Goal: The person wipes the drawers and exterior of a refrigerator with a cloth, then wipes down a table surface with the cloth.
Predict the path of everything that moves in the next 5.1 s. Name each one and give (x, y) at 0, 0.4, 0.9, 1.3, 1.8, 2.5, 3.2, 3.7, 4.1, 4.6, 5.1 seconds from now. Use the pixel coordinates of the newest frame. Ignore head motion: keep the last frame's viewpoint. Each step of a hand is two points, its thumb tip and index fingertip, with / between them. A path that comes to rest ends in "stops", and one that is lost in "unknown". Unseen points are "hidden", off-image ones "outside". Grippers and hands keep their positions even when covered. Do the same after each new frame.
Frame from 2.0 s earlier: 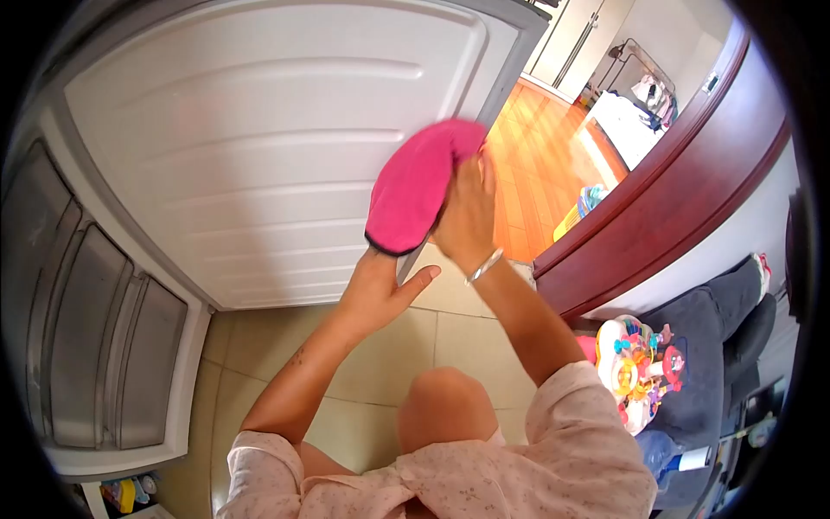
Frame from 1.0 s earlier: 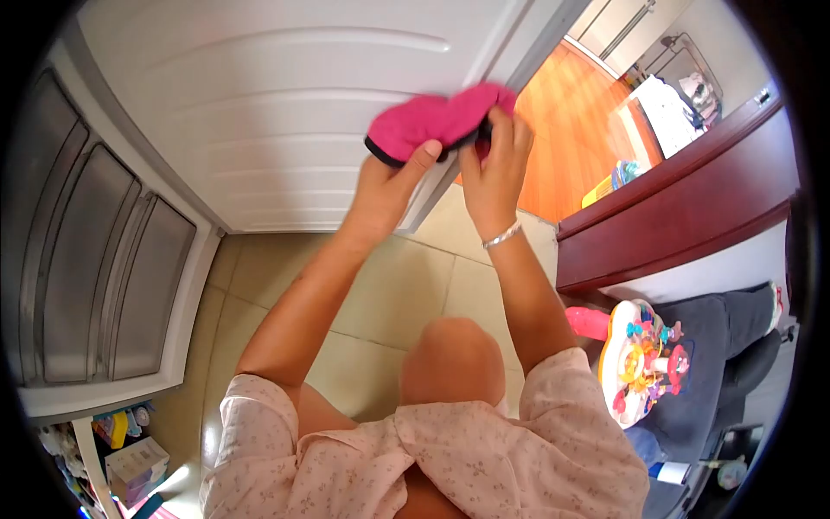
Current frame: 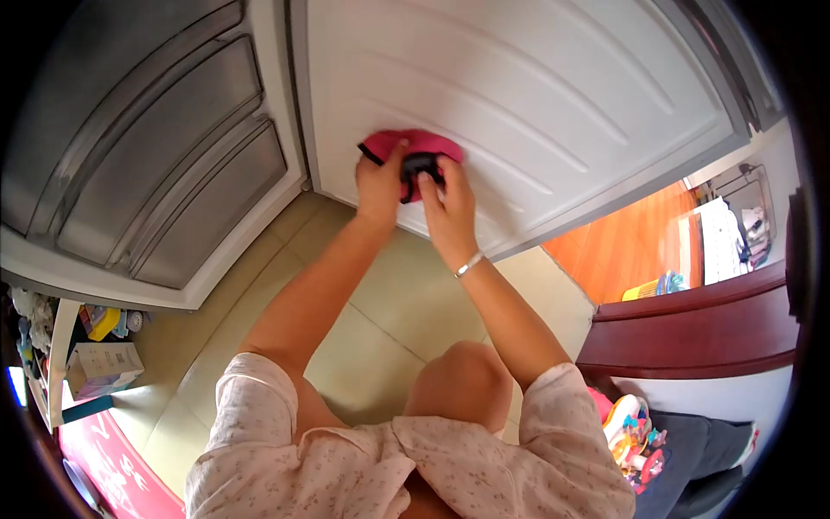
pink cloth with black trim: (412, 156) (328, 152) (455, 208) (494, 243) (422, 209) (370, 206) (493, 255) (626, 183) (554, 215) (468, 244) (397, 158)
left hand: (404, 139)/(403, 142) (313, 148)/(318, 145) (447, 199)/(438, 200) (499, 248)/(487, 241) (422, 208)/(414, 207) (361, 208)/(365, 210) (490, 249)/(494, 252) (603, 198)/(606, 193) (554, 214)/(562, 227) (458, 229)/(466, 235) (379, 143)/(396, 146)
right hand: (423, 172)/(436, 156) (337, 172)/(341, 148) (463, 232)/(469, 211) (499, 257)/(507, 235) (425, 231)/(426, 218) (371, 220)/(368, 211) (496, 259)/(493, 247) (639, 198)/(659, 182) (553, 223)/(580, 209) (471, 249)/(477, 239) (400, 175)/(413, 159)

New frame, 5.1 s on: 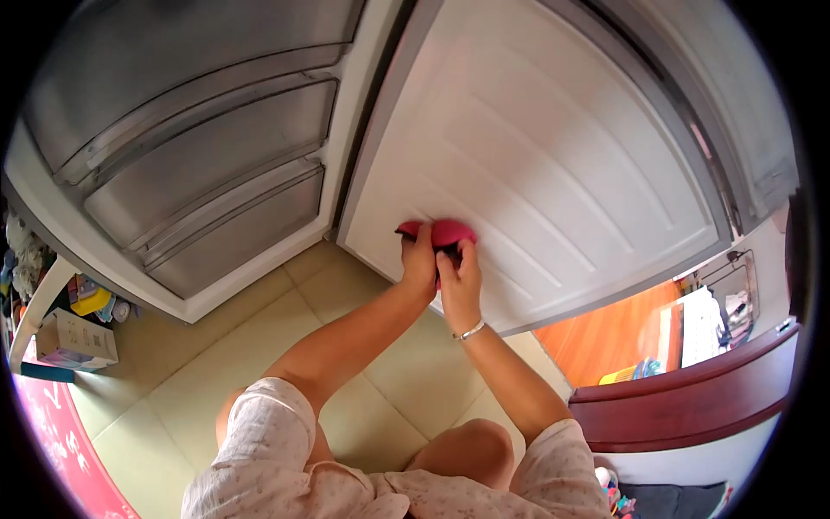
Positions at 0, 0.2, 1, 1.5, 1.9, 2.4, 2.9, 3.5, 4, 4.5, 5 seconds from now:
pink cloth with black trim: (438, 235) (458, 130) (374, 215) (390, 116) (393, 70) (502, 36) (461, 112) outside hidden outside outside
left hand: (425, 218)/(437, 223) (424, 141)/(452, 145) (388, 252)/(396, 253) (379, 154)/(361, 130) (383, 134)/(366, 108) (468, 156)/(434, 96) (444, 150)/(419, 115) (126, 49)/(113, 0) unknown
right hand: (441, 252)/(452, 239) (453, 147)/(490, 115) (376, 242)/(359, 226) (381, 149)/(374, 127) (388, 93)/(379, 82) (543, 49)/(529, 19) (493, 114)/(486, 93) outside unknown

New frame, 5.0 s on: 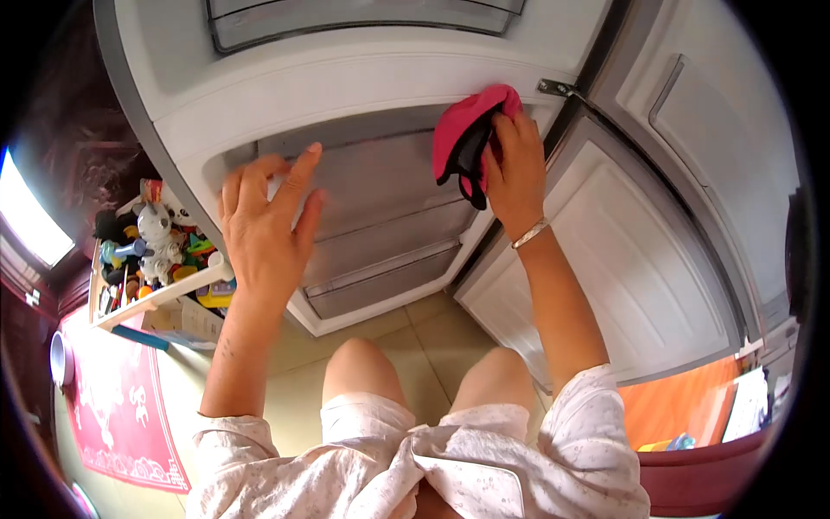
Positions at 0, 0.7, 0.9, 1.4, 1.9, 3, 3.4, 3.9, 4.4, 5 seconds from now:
pink cloth with black trim: (472, 136) (469, 142) (465, 142) (426, 214) (387, 221) (532, 207) (398, 208) (323, 221) (304, 224) (245, 222)
large translucent freezer drawer: (376, 184) (373, 192) (372, 191) (381, 238) (438, 232) (466, 240) (482, 250) (393, 300) (393, 300) (387, 239)
left hand: (310, 187)/(316, 144) (266, 207)/(244, 194) (251, 198)/(238, 194) (275, 277)/(247, 270) (242, 247)/(261, 210) (357, 253)/(325, 207) (408, 304)/(363, 231) (275, 255)/(278, 210) (269, 266)/(238, 245) (246, 211)/(213, 181)
right hand: (487, 140)/(491, 113) (483, 145)/(484, 115) (484, 154)/(482, 122) (447, 221)/(437, 169) (411, 222)/(413, 178) (498, 233)/(516, 198) (370, 274)/(355, 241) (387, 234)/(361, 192) (396, 229)/(405, 150) (427, 231)/(441, 219)

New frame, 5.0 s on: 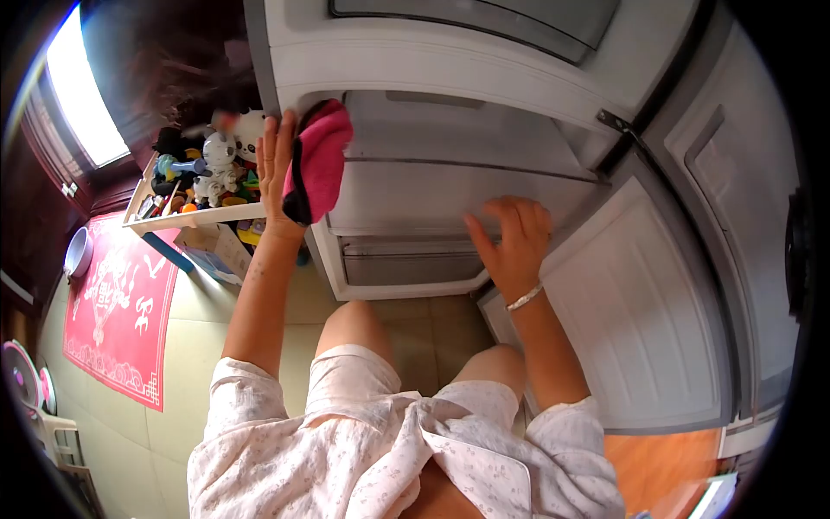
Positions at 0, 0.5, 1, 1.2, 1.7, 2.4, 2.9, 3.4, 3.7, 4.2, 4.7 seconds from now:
pink cloth with black trim: (318, 158) (310, 170) (236, 289) (309, 298) (392, 286) (396, 333) (441, 342) (525, 267) (431, 267) (549, 260) (390, 303)
large translucent freezer drawer: (441, 195) (446, 170) (449, 168) (449, 158) stops
medium translucent freezer drawer: (409, 243) (409, 243) (409, 243) (409, 243) (426, 220) (438, 266) (455, 272) (431, 277) (445, 266) (448, 281) (452, 280)
left hand: (321, 150)/(302, 115) (302, 200)/(298, 180) (205, 203)/(217, 183) (304, 235)/(319, 228) (383, 241)/(390, 242) (388, 293)/(395, 293) (441, 307)/(445, 300) (394, 280)/(385, 252) (376, 263)/(369, 232) (391, 282)/(381, 257) (387, 273)/(381, 251)
right hand: (473, 211)/(488, 201) (467, 179)/(479, 166) (479, 184)/(489, 168) (483, 181)/(491, 165) (463, 216)/(469, 193) (474, 268)/(475, 252) (447, 340)/(453, 301) (482, 254)/(486, 244) (380, 275)/(378, 250) (546, 277)/(554, 268) (410, 313)/(406, 306)

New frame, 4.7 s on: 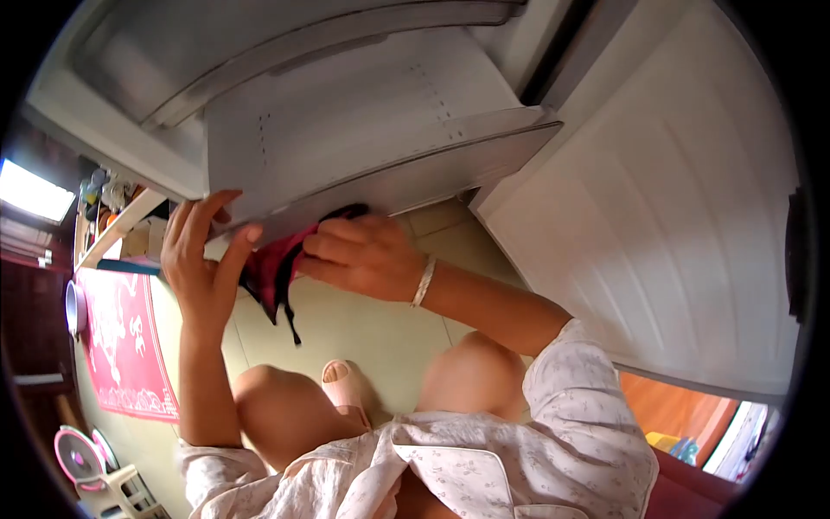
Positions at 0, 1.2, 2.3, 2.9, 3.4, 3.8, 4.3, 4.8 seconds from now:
pink cloth with black trim: (288, 262) (260, 245) (407, 144) (350, 182) (376, 176) (296, 212) (432, 165) (363, 225)
medium translucent freezer drawer: (383, 195) (342, 189) (321, 133) (314, 119) stops
small translucent freezer drawer: (356, 187) (356, 187) (356, 187) (356, 187) (337, 197) (395, 186) (335, 214) (318, 220)
left hand: (253, 222)/(228, 191) (219, 250)/(186, 215) (237, 230)/(206, 188) (290, 237)/(265, 192) (281, 213)/(278, 192) (275, 220)/(276, 209) (274, 219)/(274, 208) (254, 227)/(253, 213)
right hand: (329, 267)/(313, 260) (284, 254)/(257, 249) (431, 136)/(417, 115) (372, 169)/(361, 152) (396, 163)/(388, 141) (309, 219)/(289, 191) (435, 166)/(435, 138) (382, 213)/(373, 201)

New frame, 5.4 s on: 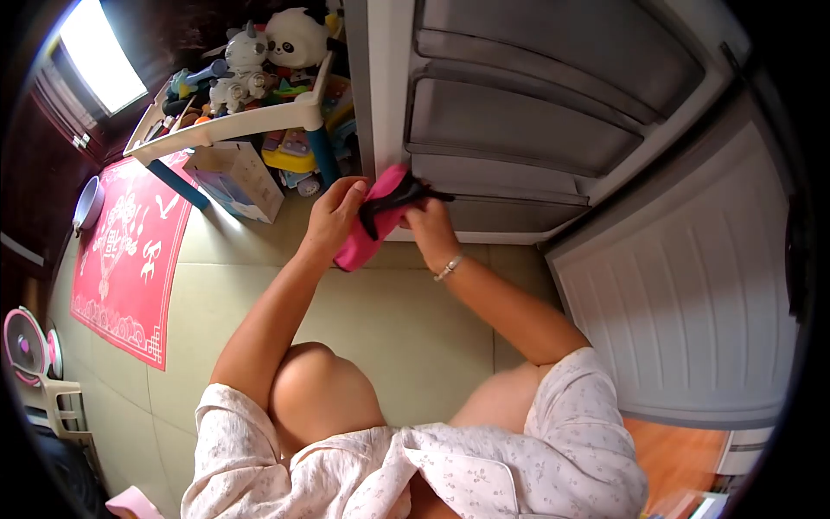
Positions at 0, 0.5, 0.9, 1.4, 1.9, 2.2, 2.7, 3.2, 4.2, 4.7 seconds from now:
pink cloth with black trim: (383, 211) (364, 12) (379, 96) (382, 178) (328, 30) outside (338, 1) (118, 51) hidden hidden
left hand: (364, 186)/(368, 179) (385, 186)/(383, 169) (350, 156)/(326, 133) (335, 165)/(352, 165) (347, 31)/(340, 13) outside (368, 2)/outside (84, 80)/(140, 23) unknown
right hand: (402, 201)/(396, 190) (376, 22)/outside (360, 124)/(321, 108) (352, 194)/(336, 183) (394, 234)/(374, 215) (436, 237)/(422, 221) (413, 161)/(394, 135) outside unknown

